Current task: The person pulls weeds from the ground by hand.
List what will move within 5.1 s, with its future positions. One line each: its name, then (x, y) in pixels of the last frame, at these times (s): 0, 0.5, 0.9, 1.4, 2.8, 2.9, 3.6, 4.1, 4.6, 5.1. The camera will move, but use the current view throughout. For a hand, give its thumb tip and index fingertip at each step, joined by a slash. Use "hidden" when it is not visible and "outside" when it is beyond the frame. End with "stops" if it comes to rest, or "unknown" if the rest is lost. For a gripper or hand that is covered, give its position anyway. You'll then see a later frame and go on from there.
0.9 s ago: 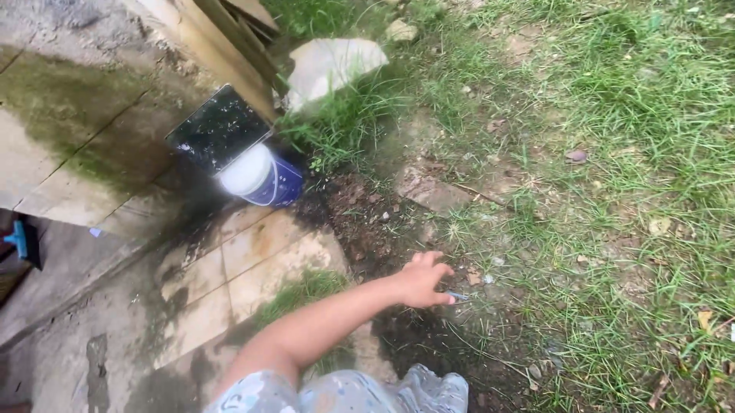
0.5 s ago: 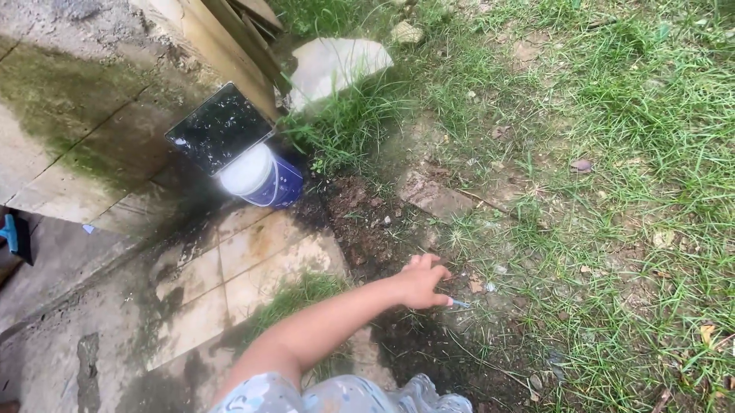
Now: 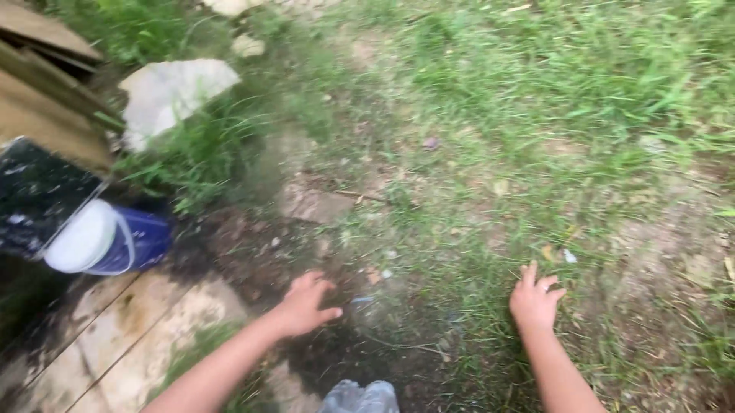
bunch of grass weeds: (526, 287) (536, 276) (529, 293) (527, 293) (520, 220) (527, 206) (555, 219) (563, 247) (524, 279) (467, 243)
left hand: (339, 314)/(332, 287) (333, 312)/(326, 286) (333, 312)/(325, 283) (334, 308)/(325, 283) (329, 297)/(320, 276) (328, 298)/(319, 274) (315, 304)/(307, 282) (312, 305)/(302, 285) (311, 306)/(299, 289) (306, 311)/(294, 291)
right hand: (519, 287)/(527, 268) (531, 278)/(543, 281) (531, 284)/(549, 291) (531, 296)/(532, 302) (526, 230)/(526, 226) (534, 218)/(531, 203) (554, 232)/(559, 244) (585, 252)/(592, 253) (541, 290)/(534, 294) (462, 247)/(477, 251)

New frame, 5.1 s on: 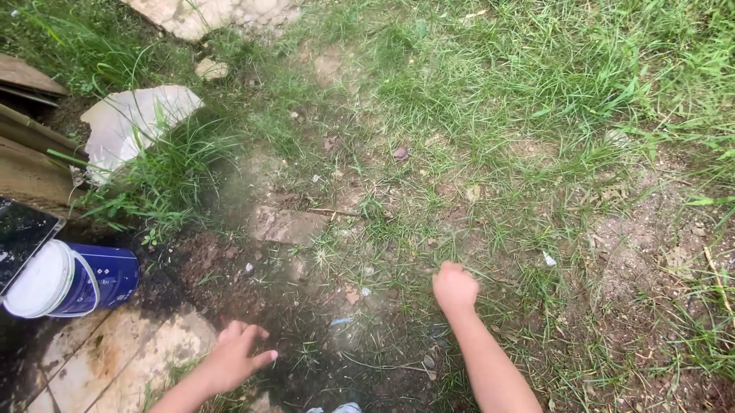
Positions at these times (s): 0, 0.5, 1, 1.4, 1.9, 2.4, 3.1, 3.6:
bunch of grass weeds: (443, 267) (506, 286) (460, 295) (468, 301) (419, 305) (435, 358) (506, 340) (512, 325)
left hand: (273, 356)/(262, 333) (279, 356)/(268, 334) (282, 355)/(274, 330) (285, 355)/(273, 333) (287, 354)/(277, 330) (285, 350)/(276, 328) (304, 358)/(296, 335) (313, 351)/(305, 329)
right hand: (438, 272)/(453, 275) (503, 297)/(505, 289) (461, 316)/(461, 300) (463, 320)/(457, 313) (422, 324)/(416, 304) (451, 378)/(437, 361) (507, 345)/(503, 319) (494, 326)/(507, 292)

